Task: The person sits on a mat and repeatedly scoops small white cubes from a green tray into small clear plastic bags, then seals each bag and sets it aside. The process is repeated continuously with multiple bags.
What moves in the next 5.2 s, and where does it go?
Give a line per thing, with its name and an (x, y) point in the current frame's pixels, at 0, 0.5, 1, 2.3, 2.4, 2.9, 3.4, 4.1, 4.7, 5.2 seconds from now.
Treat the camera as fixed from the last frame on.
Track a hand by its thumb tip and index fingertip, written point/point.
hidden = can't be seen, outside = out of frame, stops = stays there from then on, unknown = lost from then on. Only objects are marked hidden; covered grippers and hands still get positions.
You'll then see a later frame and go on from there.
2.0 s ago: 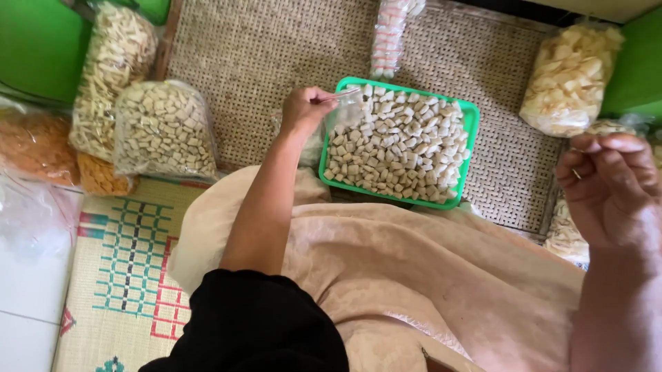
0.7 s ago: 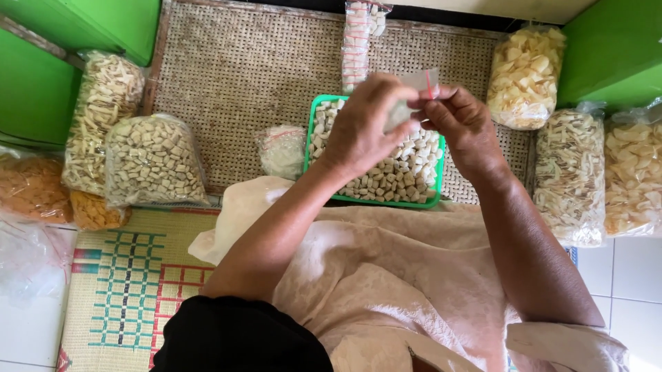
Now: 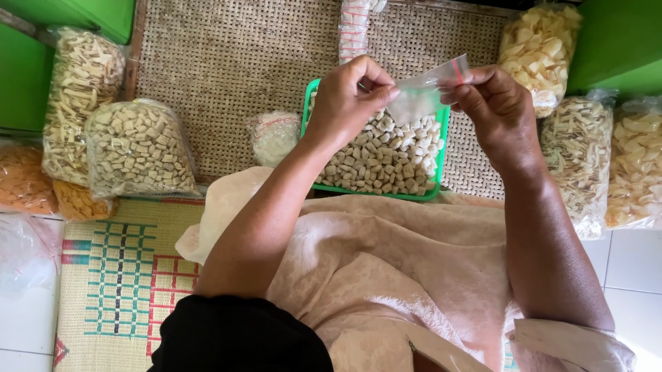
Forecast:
small clear zip bag with red seal line: (424, 91) (406, 129) (407, 130) (402, 135) (402, 138) (404, 109) (389, 99) (394, 105) (387, 101) (390, 107)
left hand: (397, 91)/(388, 90) (396, 129)/(406, 99) (377, 121)/(391, 126) (380, 133)/(389, 133) (380, 136)/(388, 134) (383, 112)/(383, 104) (366, 108)/(368, 95) (367, 119)/(372, 104) (359, 112)/(364, 102) (357, 117)/(367, 112)
right hand: (457, 90)/(453, 84) (412, 122)/(411, 117) (415, 120)/(421, 120) (421, 136)/(394, 131) (422, 142)/(394, 132) (454, 93)/(435, 89) (441, 127)/(433, 127) (418, 140)/(416, 135) (406, 146)/(402, 135) (409, 173)/(406, 163)

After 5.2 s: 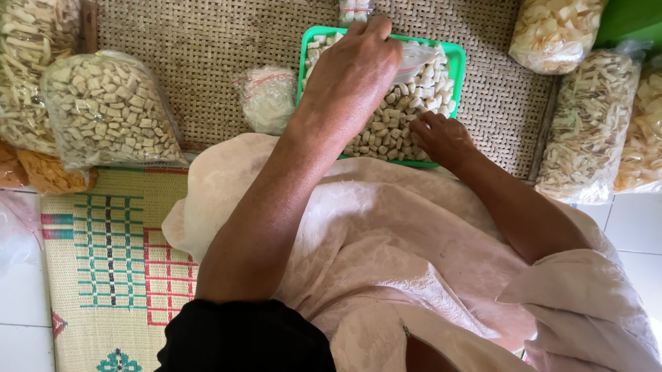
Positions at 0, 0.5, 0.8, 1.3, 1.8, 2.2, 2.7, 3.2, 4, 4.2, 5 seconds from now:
small clear zip bag with red seal line: (412, 60) (416, 64) (418, 64) (417, 70) (418, 90) (412, 98) (429, 70) (430, 77) (420, 76) stops
small white cube: hidden hidden (430, 96) (460, 45) (436, 70) (421, 84) (417, 87) (411, 93) (401, 95) (399, 95) hidden
left hand: (370, 74)/(383, 67) (368, 79)/(387, 67) (370, 81)/(389, 68) (377, 80)/(393, 68) (386, 81)/(401, 78) (380, 83)/(404, 76) (394, 66)/(406, 72) (379, 71)/(402, 76) (365, 69)/(389, 78) (361, 70)/(392, 67) (369, 75)/(398, 68)
right hand: (417, 137)/(415, 126) (417, 132)/(414, 115) (431, 99)/(432, 77) (487, 39)/(469, 30) (437, 73)/(451, 64) (424, 79)/(429, 84) (436, 98)/(445, 65) (423, 99)/(426, 86) (427, 112)/(429, 97) (420, 118)/(423, 102) (467, 44)/(463, 24)

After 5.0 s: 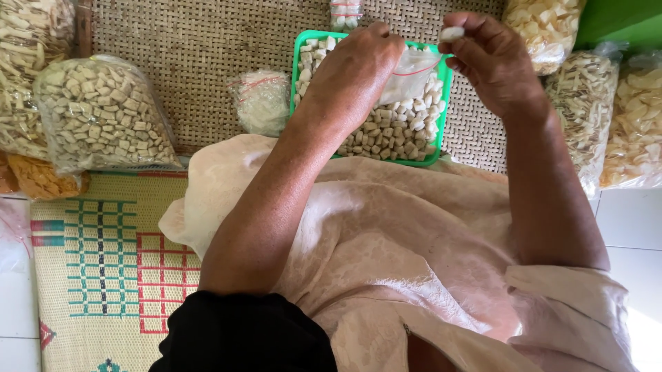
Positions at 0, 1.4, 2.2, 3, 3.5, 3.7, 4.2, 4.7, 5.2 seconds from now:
small clear zip bag with red seal line: (410, 75) (412, 92) (411, 68) (411, 59) (406, 63) (407, 65) (407, 64) (405, 69) (402, 67)
left hand: (360, 73)/(387, 65) (381, 90)/(404, 75) (366, 67)/(391, 60) (354, 50)/(386, 49) (349, 51)/(384, 47) (353, 54)/(377, 57) (351, 61)/(378, 58) (357, 63)/(381, 57) (354, 69)/(379, 56)
right hand: (452, 43)/(448, 23) (418, 103)/(408, 93) (406, 86)/(407, 78) (409, 87)/(411, 59) (447, 116)/(441, 109) (431, 113)/(427, 104) (419, 111)/(420, 104) (409, 107)/(405, 99) (405, 109)/(404, 102)

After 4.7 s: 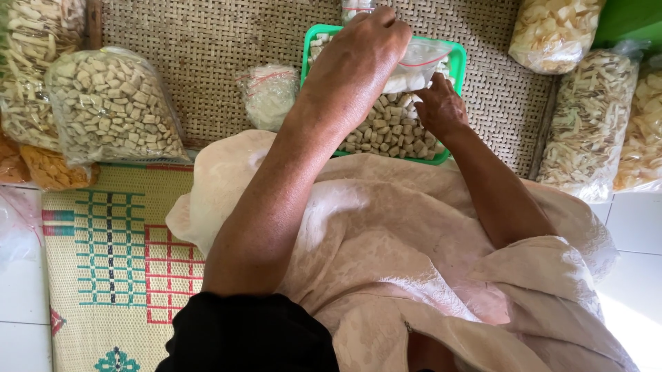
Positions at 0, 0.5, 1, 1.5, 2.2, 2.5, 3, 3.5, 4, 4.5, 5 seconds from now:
small clear zip bag with red seal line: (418, 65) (415, 64) (410, 65) (417, 74) (424, 69) (429, 56) (432, 55) (428, 57) (424, 57) stops
left hand: (368, 58)/(393, 53) (365, 65)/(392, 52) (369, 62)/(389, 52) (369, 67)/(393, 61) (392, 60)/(401, 67) (388, 44)/(400, 55) (384, 52)/(405, 56) (381, 48)/(398, 51) (374, 54)/(394, 57) (364, 61)/(392, 58) (364, 58)/(391, 59)
right hand: (419, 104)/(415, 95) (415, 105)/(414, 99) (423, 87)/(424, 86) (459, 51)/(453, 42) (467, 44)/(455, 30) (437, 88)/(439, 51) (421, 74)/(416, 49) (455, 64)/(451, 49) (444, 112)/(440, 109) (433, 118)/(431, 109) (432, 107)/(437, 99)

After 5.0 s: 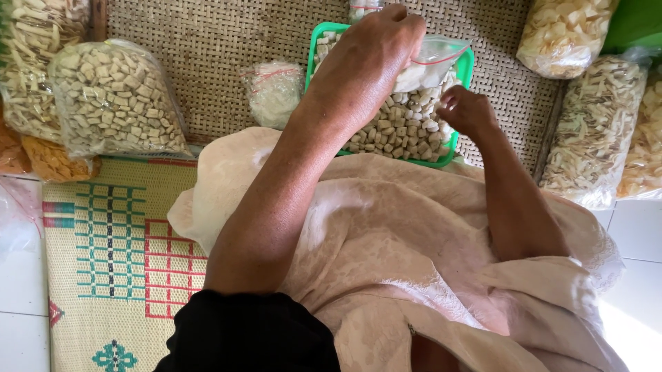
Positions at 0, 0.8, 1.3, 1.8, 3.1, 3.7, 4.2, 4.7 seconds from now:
small clear zip bag with red seal line: (430, 63) (430, 75) (432, 75) (435, 73) (440, 72) (438, 74) stops
left hand: (372, 59)/(400, 61) (398, 66)/(422, 57) (399, 61)/(425, 53) (397, 65)/(415, 64) (393, 63)/(412, 67) (395, 64)/(414, 68) (384, 64)/(414, 67) (388, 62)/(411, 71)
right hand: (437, 109)/(442, 101) (443, 53)/(449, 54) (456, 52)/(433, 45) (436, 85)/(439, 40) (439, 74)/(449, 53) (439, 85)/(444, 56) (435, 89)/(446, 60) (435, 92)/(442, 65)

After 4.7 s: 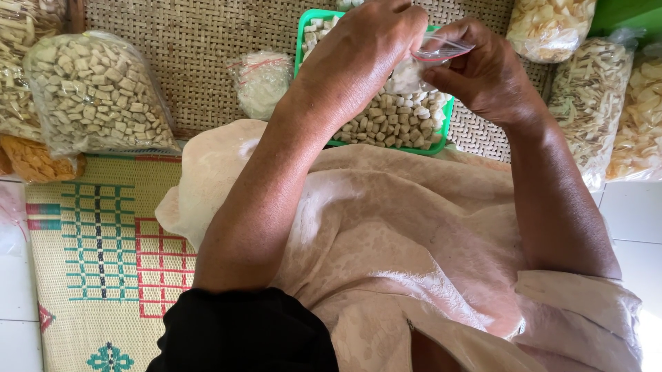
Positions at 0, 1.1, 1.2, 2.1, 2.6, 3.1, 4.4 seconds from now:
small clear zip bag with red seal line: (425, 62) (412, 48) (412, 48) (415, 69) (433, 50) (427, 44) (420, 53)
left hand: (374, 46)/(398, 54) (353, 40)/(379, 45) (357, 40)/(383, 43) (389, 47)/(401, 51) (383, 13)/(396, 38) (341, 17)/(382, 35) (372, 44)/(397, 44)
right hand: (423, 76)/(430, 48) (403, 123)/(395, 119) (397, 120)/(394, 114) (422, 45)/(427, 38) (427, 70)/(430, 32) (420, 93)/(416, 83) (474, 22)/(487, 12)

